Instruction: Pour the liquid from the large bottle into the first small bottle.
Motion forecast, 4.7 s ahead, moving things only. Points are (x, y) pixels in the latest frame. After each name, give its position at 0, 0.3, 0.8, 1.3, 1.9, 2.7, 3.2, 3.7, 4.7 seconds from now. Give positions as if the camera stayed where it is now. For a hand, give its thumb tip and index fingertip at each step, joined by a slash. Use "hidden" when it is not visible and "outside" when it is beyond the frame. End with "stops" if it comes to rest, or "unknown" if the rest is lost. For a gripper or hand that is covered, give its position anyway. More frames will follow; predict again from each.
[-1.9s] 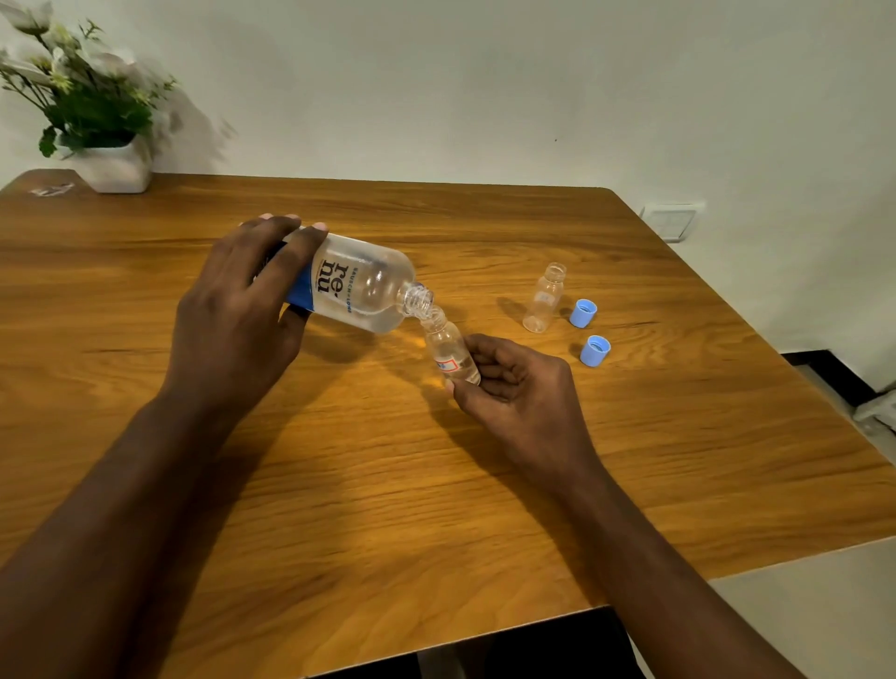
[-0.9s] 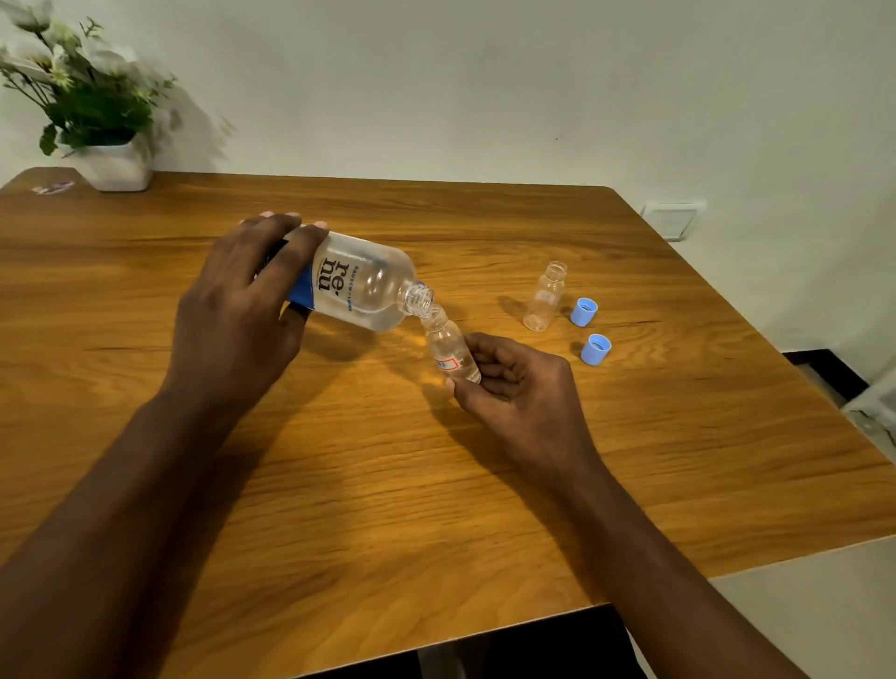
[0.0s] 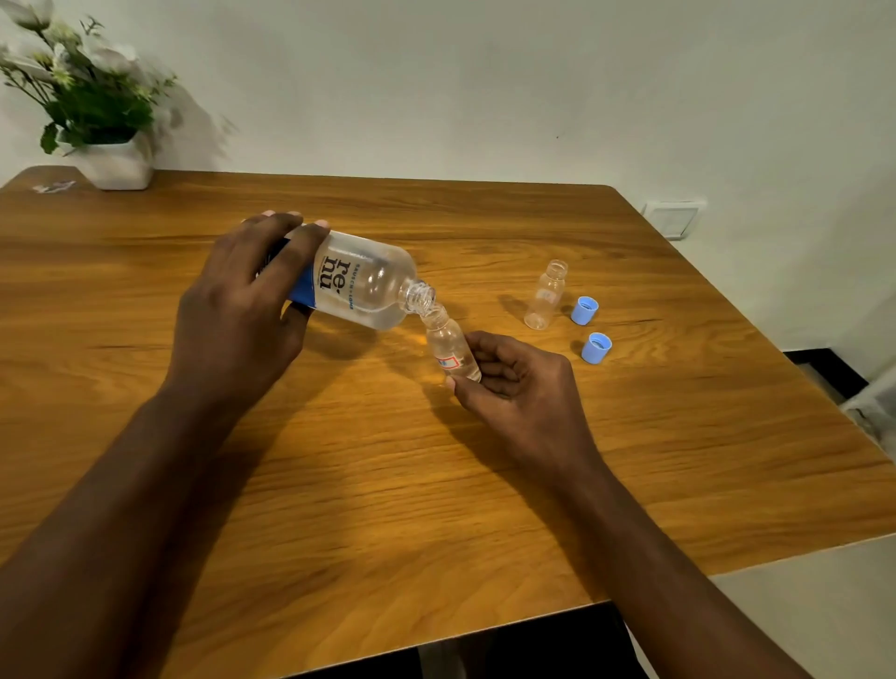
small clear bottle with red-marked label: (451, 344) (451, 344) (451, 344) (451, 345) (451, 344) (452, 343) (452, 343) (453, 342) (433, 323)
left hand: (298, 299)/(309, 221) (297, 296)/(308, 220) (298, 297)/(309, 222) (295, 297)/(309, 221) (297, 297)/(310, 220) (297, 296)/(310, 218) (295, 296)/(310, 216) (309, 304)/(314, 221) (352, 331)/(309, 243)
right hand: (448, 379)/(452, 333) (448, 381)/(452, 333) (448, 383)/(450, 331) (449, 381)/(450, 335) (448, 382)/(451, 332) (449, 380)/(450, 332) (451, 381)/(451, 335) (447, 379)/(452, 333) (426, 354)/(436, 319)

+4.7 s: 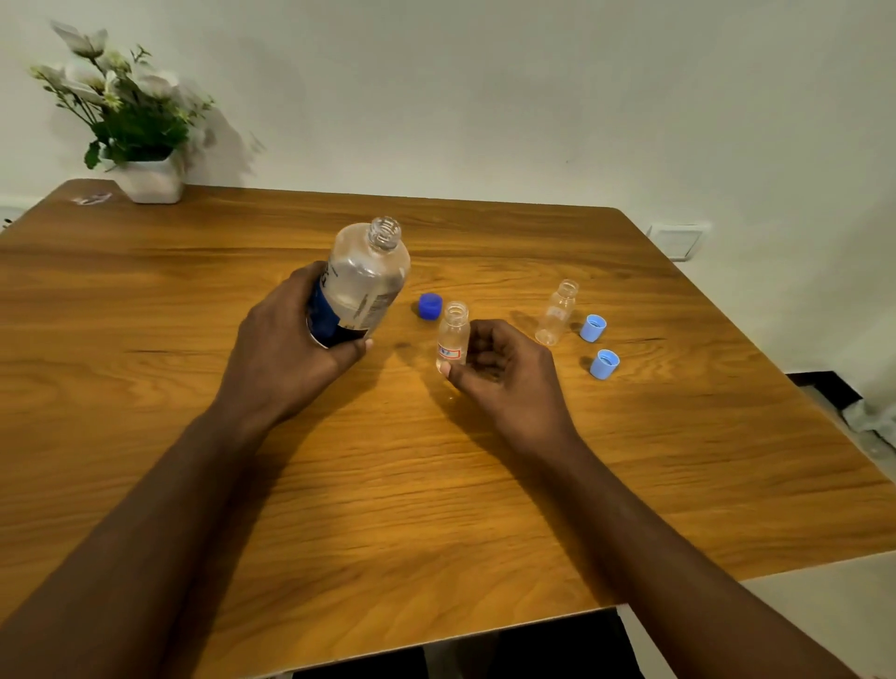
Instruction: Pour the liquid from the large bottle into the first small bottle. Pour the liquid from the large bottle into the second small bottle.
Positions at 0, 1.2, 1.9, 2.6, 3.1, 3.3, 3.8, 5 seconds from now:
large clear renu bottle with blue label: (358, 286) (327, 279) (322, 279) (327, 279) (310, 275) (316, 282) (310, 279) (293, 273)
small clear bottle with red-marked label: (452, 336) (405, 294) stops
small clear bottle with pale label patch: (556, 314) (556, 314) (559, 311) (376, 336) (374, 325) (376, 323) (377, 320) (372, 328)
left hand: (374, 342)/(337, 258) (360, 331)/(313, 270) (360, 331)/(314, 271) (361, 330)/(310, 268) (325, 329)/(285, 249) (318, 328)/(287, 253) (291, 319)/(274, 246) (262, 296)/(255, 228)
right hand: (443, 366)/(453, 333) (508, 337)/(524, 323) (535, 322)/(540, 328) (369, 363)/(392, 330) (381, 357)/(388, 320) (381, 353)/(389, 314) (380, 352)/(384, 306) (375, 359)/(377, 323)

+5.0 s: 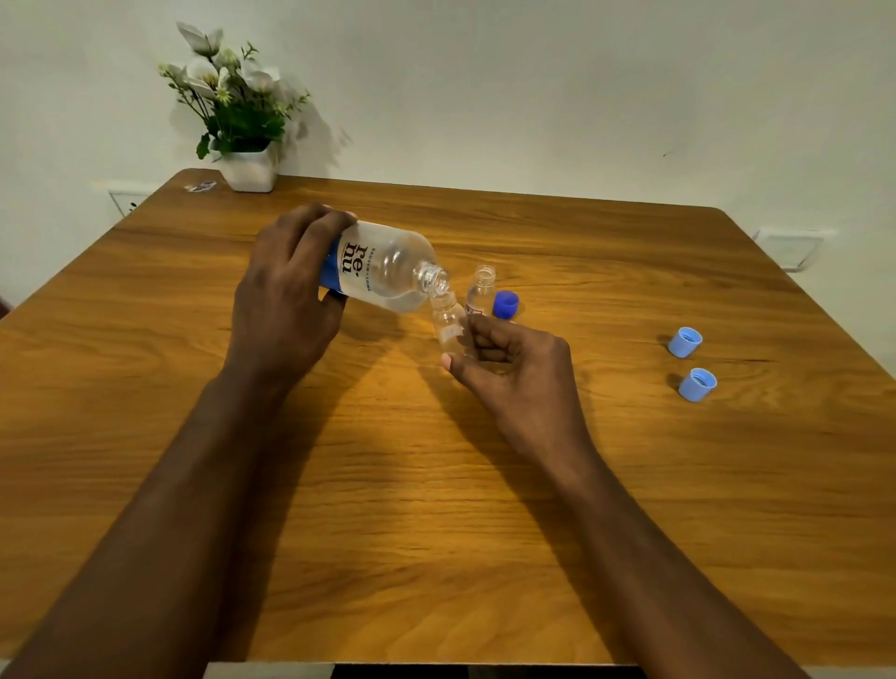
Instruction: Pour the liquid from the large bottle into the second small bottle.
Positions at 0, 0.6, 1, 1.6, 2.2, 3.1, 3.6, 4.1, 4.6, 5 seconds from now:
left hand: (341, 285)/(340, 217) (336, 280)/(335, 213) (336, 279)/(337, 212) (332, 277)/(334, 210) (330, 273)/(334, 209) stops

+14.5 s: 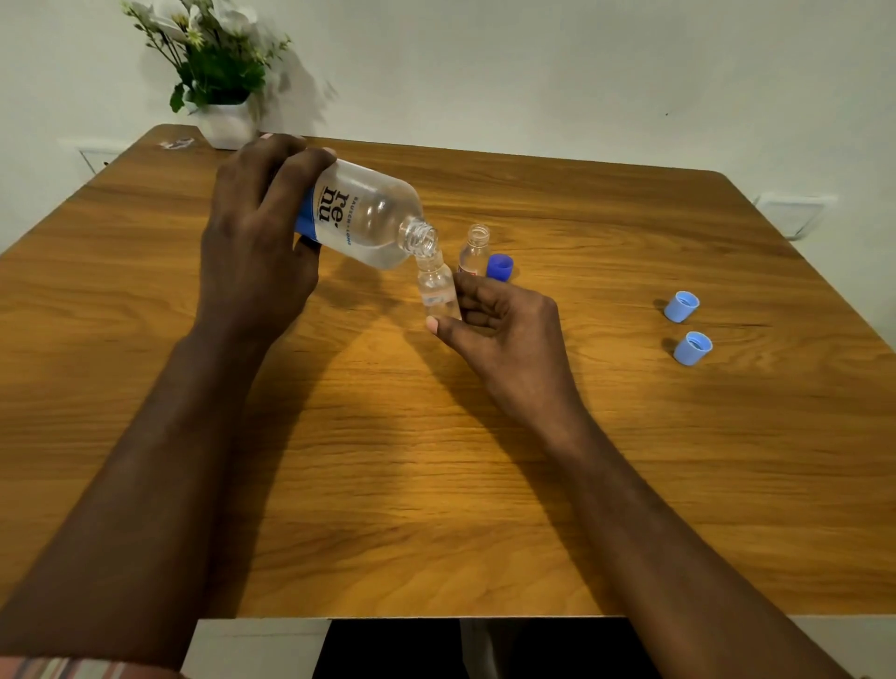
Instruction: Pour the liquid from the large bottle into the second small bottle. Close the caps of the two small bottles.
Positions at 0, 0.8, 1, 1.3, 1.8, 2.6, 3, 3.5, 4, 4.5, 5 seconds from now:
large clear renu bottle with blue label: (353, 211) (353, 211) (353, 212) (356, 213) (380, 228) (358, 217) stops
small clear bottle with pale label patch: (438, 286) (438, 285) (438, 286) (438, 285) (447, 273) (470, 285) (536, 288) (568, 285) stops
left hand: (308, 222)/(313, 150) (310, 220)/(315, 151) (311, 219)/(314, 149) (318, 227)/(320, 152) (370, 274)/(353, 190) (396, 275)/(347, 203) (377, 270)/(292, 192) (465, 313)/(469, 292) (479, 323)/(479, 295) (553, 316)/(523, 268) (581, 308)/(538, 262)
right hand: (434, 320)/(435, 278) (433, 319)/(433, 278) (434, 320)/(437, 280) (433, 319)/(436, 279) (437, 305)/(449, 265) (453, 311)/(468, 277) (517, 308)/(530, 275) (551, 303)/(572, 270) (589, 292)/(614, 282) (706, 344)/(755, 317) (678, 347)/(695, 328)

